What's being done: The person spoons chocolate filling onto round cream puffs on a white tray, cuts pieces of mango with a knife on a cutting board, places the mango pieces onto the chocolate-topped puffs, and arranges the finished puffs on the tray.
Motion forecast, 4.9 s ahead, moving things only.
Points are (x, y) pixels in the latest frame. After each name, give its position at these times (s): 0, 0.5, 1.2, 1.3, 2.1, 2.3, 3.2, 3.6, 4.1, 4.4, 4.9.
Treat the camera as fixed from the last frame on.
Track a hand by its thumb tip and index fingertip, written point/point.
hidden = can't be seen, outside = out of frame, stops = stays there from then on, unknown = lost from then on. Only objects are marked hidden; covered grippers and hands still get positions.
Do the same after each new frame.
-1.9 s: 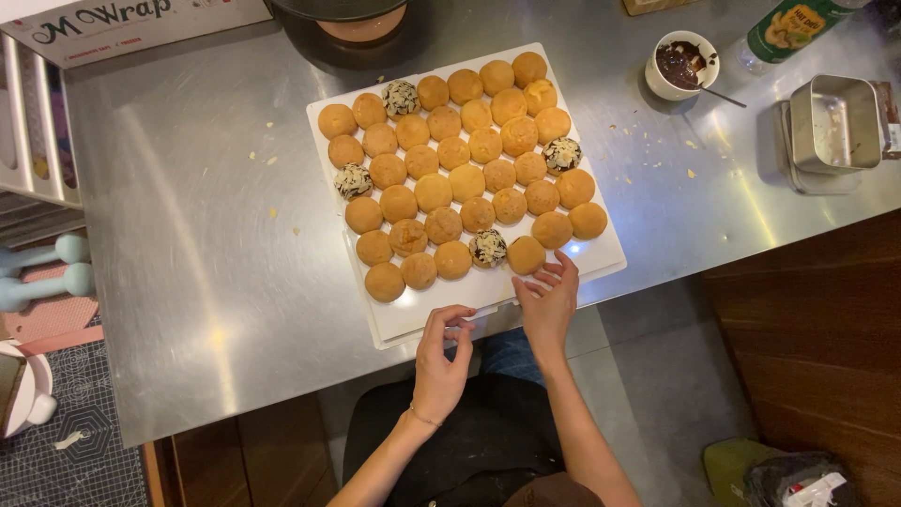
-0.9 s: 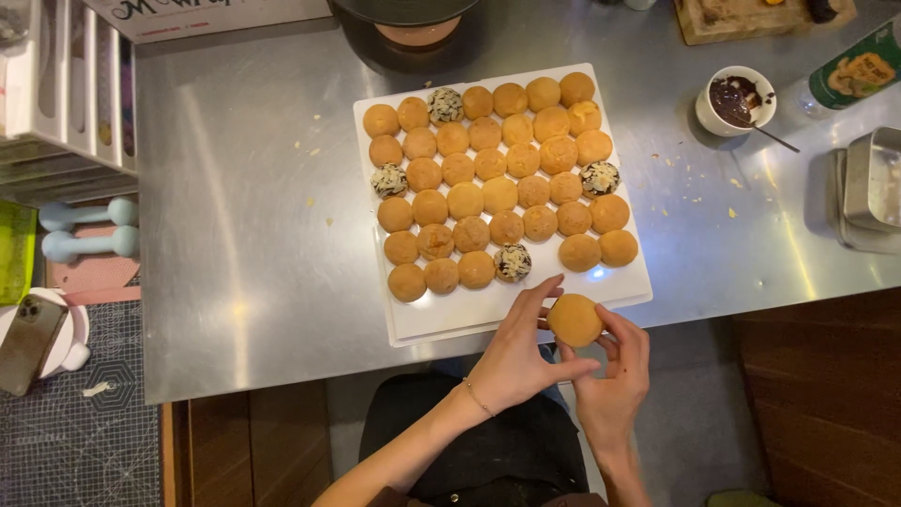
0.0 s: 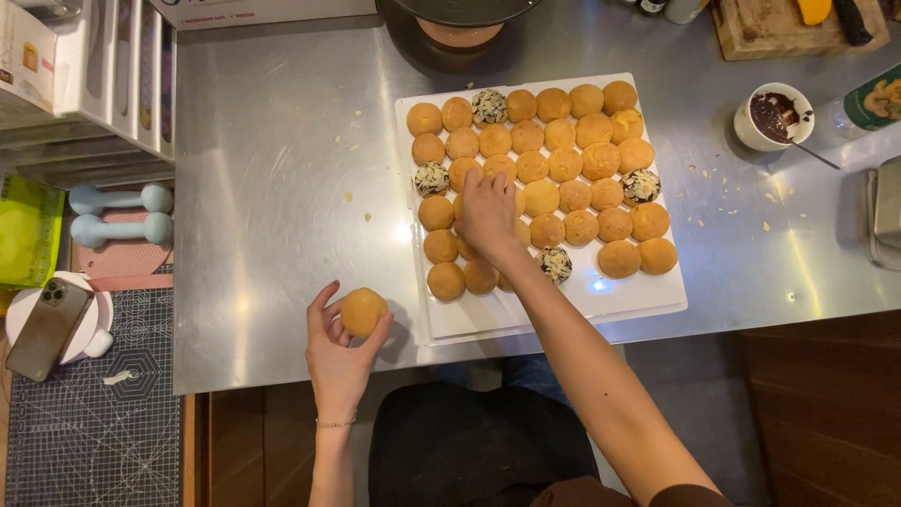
round cream puff: (363, 311) (358, 301) (379, 294) (377, 291) (367, 274) stops
round cream puff: (478, 202) (478, 202) (465, 205) (474, 206) (589, 216) (626, 260) (652, 279) (634, 287) (593, 276) (590, 273) (631, 286)
round cream puff with cracked top: (467, 245) (467, 245) (467, 245) (467, 245) (475, 240) (477, 243) (463, 203) stops
left hand: (387, 318)/(336, 282) (376, 306)/(337, 277) (403, 300)/(356, 270) (404, 295)/(349, 263) (457, 249)/(478, 219) (460, 257)/(486, 223) (463, 226)/(468, 186) (530, 295)/(532, 274) (542, 285)/(535, 259) (513, 297)/(506, 277) (393, 265)/(357, 236)
right hand: (459, 220)/(469, 186) (504, 184)/(527, 157) (472, 213)/(475, 187) (467, 220)/(474, 185) (566, 231)/(601, 189) (605, 274)/(641, 235) (634, 290)/(665, 262) (613, 304)/(643, 268) (573, 284)/(608, 258) (573, 282)/(606, 262) (623, 298)/(648, 277)

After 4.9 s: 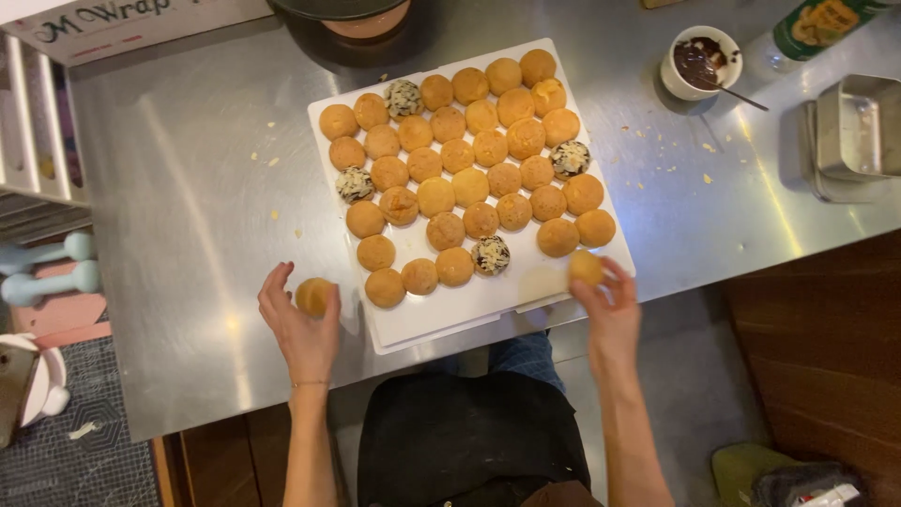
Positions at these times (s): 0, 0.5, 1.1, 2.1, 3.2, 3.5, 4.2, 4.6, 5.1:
round cream puff: (315, 297) (313, 298) (792, 154) (780, 119) outside outside outside (818, 26) (676, 93)
round cream puff: (586, 270) (656, 226) hidden (630, 231) stops
clear canister with green label: (821, 24) (821, 24) (821, 24) (821, 24) (821, 24) (814, 8) outside stops
square metal tin: (862, 130) (862, 130) (862, 130) outside (893, 92) stops
thin metal spoon: (742, 97) (742, 97) (742, 97) (742, 97) (742, 97) (742, 97) (742, 97) (742, 70) (738, 35)
left hand: (334, 288)/(289, 265) (336, 300)/(301, 283) (816, 167)/(781, 145) (808, 124)/(775, 112) outside (842, 43)/outside (784, 137)/(761, 148) (700, 79)/(697, 70) (703, 62)/(702, 54)
right hand: (578, 284)/(603, 258) (640, 234)/(675, 208) (789, 203)/(828, 124) (840, 177)/(888, 141) outside/(873, 86) outside outside (839, 31)/outside (675, 107)/(675, 74)

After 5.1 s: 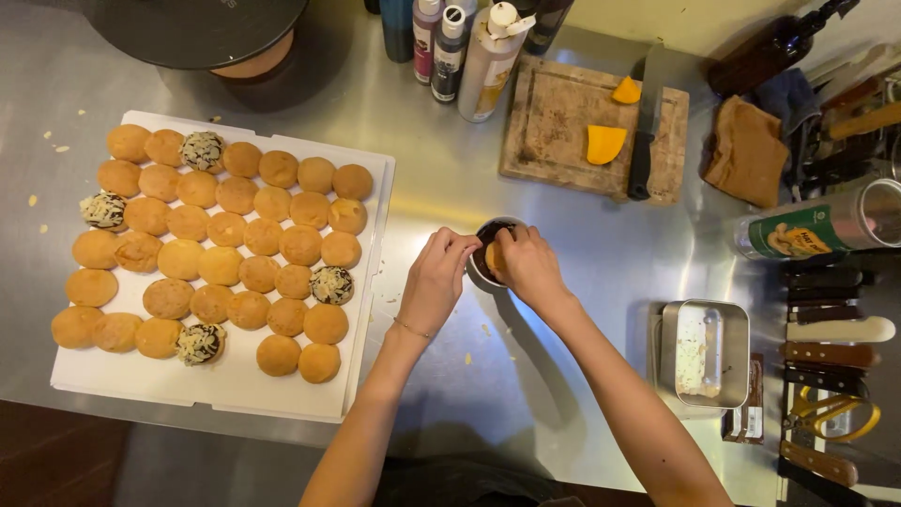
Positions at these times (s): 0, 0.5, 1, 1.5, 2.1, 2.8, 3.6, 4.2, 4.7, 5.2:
round cream puff: (497, 258) (494, 254) (492, 253) (494, 251) (511, 245) (639, 240) (700, 283) (642, 323) (571, 286) (572, 292)
white bowl of chocolate: (496, 253) (496, 253) (496, 253) (496, 253) (496, 253) (457, 210) (460, 198) stops
thin metal spoon: (476, 246) (470, 235) (467, 236) (458, 235) stops
wooden cutting board: (594, 131) (594, 131) (594, 131) (594, 131) (594, 131) (594, 131) (588, 165) (582, 262) stops
large mango piece: (605, 144) (605, 144) (605, 144) (605, 144) (605, 144) (605, 144) (605, 144) (605, 144) (547, 201) (566, 191)
small mango wedge: (626, 90) (626, 90) (626, 90) (626, 90) (626, 90) (626, 90) (626, 90) (626, 90) (626, 90) (584, 220)
left hand: (471, 250)/(474, 242) (467, 245)/(470, 236) (463, 244)/(465, 236) (450, 243)/(455, 237) (453, 311)/(432, 285) (467, 269)/(485, 243) (573, 228)/(585, 204) (587, 307)/(565, 274) (540, 217)/(522, 173) (577, 235)/(601, 198)
right hand: (493, 269)/(500, 240) (500, 262)/(496, 240) (487, 265)/(499, 239) (496, 270)/(507, 236) (531, 257)/(532, 235) (654, 268)/(635, 230) (693, 304)/(710, 273) (619, 342)/(660, 307) (549, 300)/(599, 280) (560, 329)/(614, 296)

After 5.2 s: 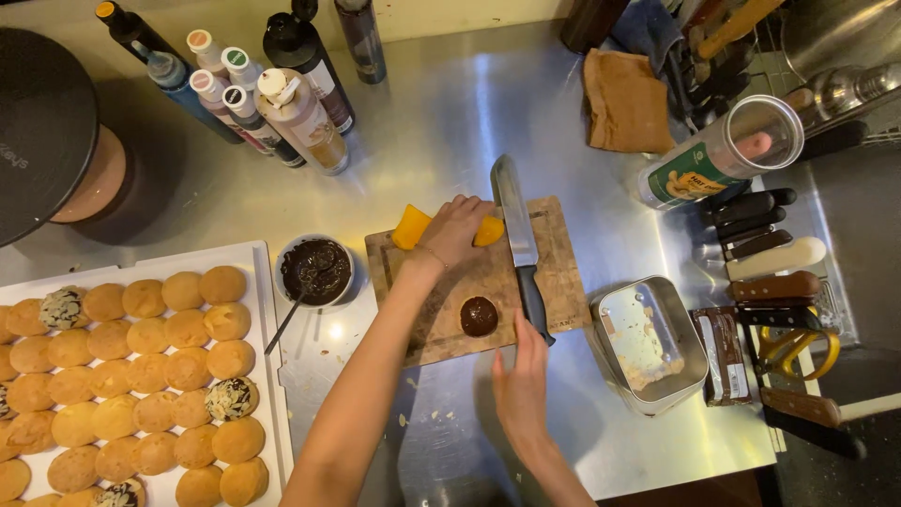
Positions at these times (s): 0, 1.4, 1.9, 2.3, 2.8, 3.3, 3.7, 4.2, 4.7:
black-handled knife: (521, 252) (524, 243) (530, 266) (526, 255) (598, 267) (517, 295) (514, 262) (520, 290) (488, 325)
small mango wedge: (489, 230) (519, 230) (520, 228) (523, 231) (535, 251) stops
small cut bit of mango: hidden hidden hidden hidden (511, 229) (528, 242) (553, 239) (571, 266) (558, 306)
left hand: (482, 249)/(491, 206) (514, 252)/(511, 213) (515, 244)/(508, 210) (516, 244)/(511, 212) (500, 203)/(509, 193) (505, 229)/(496, 204) (505, 228)/(513, 197) (530, 243)/(537, 211) (451, 252)/(555, 219)
right hand: (488, 353)/(525, 305) (537, 287)/(549, 301) (539, 319)/(548, 340) (531, 304)/(538, 329) (600, 326)/(586, 324) (598, 333)/(580, 280) (598, 318)/(586, 260) (615, 348)/(608, 272) (609, 373)/(589, 299)

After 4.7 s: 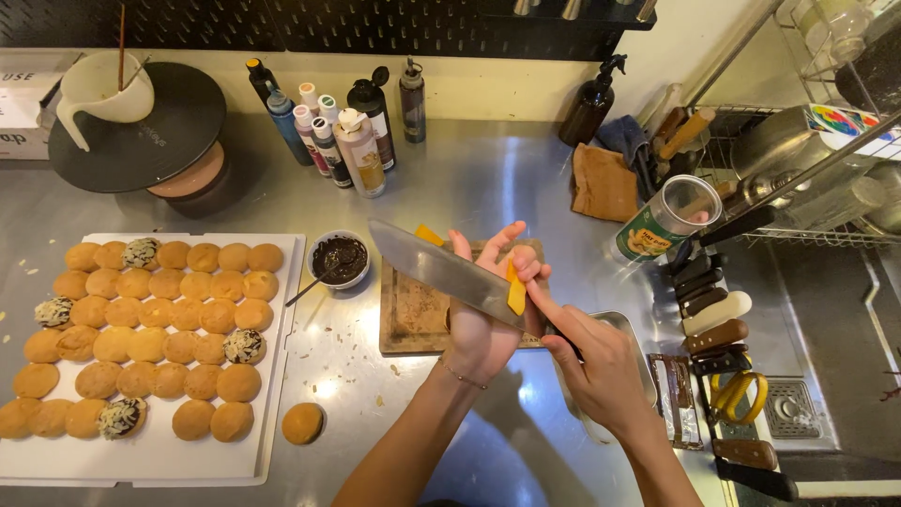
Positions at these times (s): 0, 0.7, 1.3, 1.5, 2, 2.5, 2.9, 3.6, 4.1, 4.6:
black-handled knife: (462, 280) (459, 274) (489, 290) (497, 283) (513, 300) (576, 365) (555, 375) (551, 360) (599, 306) (513, 244)
small cut bit of mango: (515, 287) (503, 288) (538, 315) (542, 317) (551, 339) (539, 312) (529, 311) (525, 308) (517, 308) (508, 309)
strip of mango peel: hidden hidden hidden hidden (552, 354) (572, 392) (568, 414) (567, 397) (619, 343) (521, 260)
left hand: (447, 234)/(522, 227) (458, 247)/(527, 245) (535, 301)/(560, 282) (539, 307)/(564, 286) (542, 329)/(564, 316) (537, 323)/(543, 291) (521, 321)/(524, 305) (511, 320)/(518, 313) (520, 317)/(524, 308) (500, 309)/(499, 303)
right hand: (542, 334)/(536, 281) (539, 329)/(531, 286) (561, 353)/(563, 302) (567, 351)/(568, 307) (562, 363)/(566, 337) (582, 408)/(575, 396) (570, 424)/(574, 418) (570, 406)/(575, 402) (616, 362)/(632, 339) (532, 276)/(527, 254)

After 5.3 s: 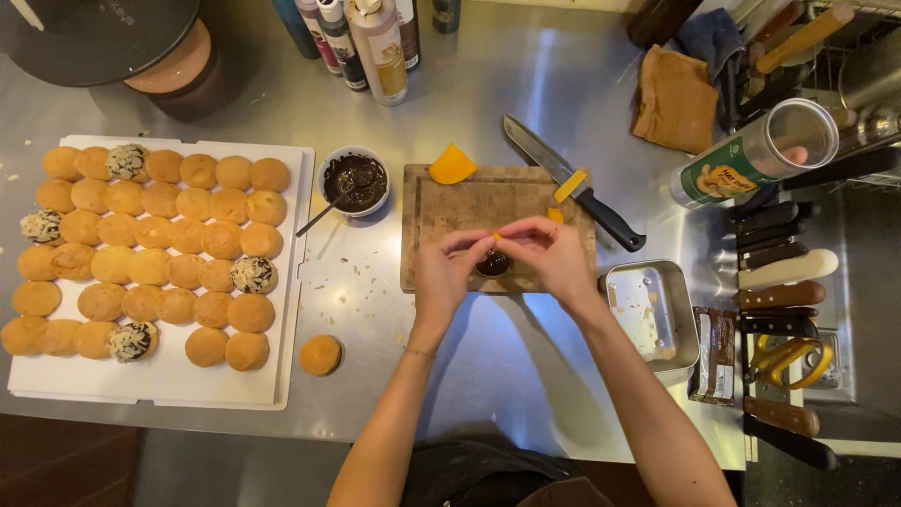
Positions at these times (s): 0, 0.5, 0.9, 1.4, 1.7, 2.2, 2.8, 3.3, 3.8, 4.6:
small mango cube: hidden hidden hidden (563, 251) (558, 251) (496, 269) (488, 260) (481, 254) (488, 259) (486, 259)
left hand: (489, 240)/(486, 236) (486, 246)/(480, 239) (484, 245)/(478, 239) (470, 237)/(465, 233) (491, 265)/(494, 257) (487, 279)/(489, 267) (461, 251)/(459, 243) (480, 258)/(473, 247) (483, 266)/(482, 251) (483, 270)/(479, 252)
right hand: (504, 243)/(505, 231) (494, 252)/(497, 243) (494, 252)/(497, 241) (554, 247)/(577, 237) (554, 255)/(561, 246) (503, 280)/(502, 257) (490, 255)/(493, 244) (503, 236)/(503, 227) (500, 251)/(500, 241) (511, 247)/(513, 229)

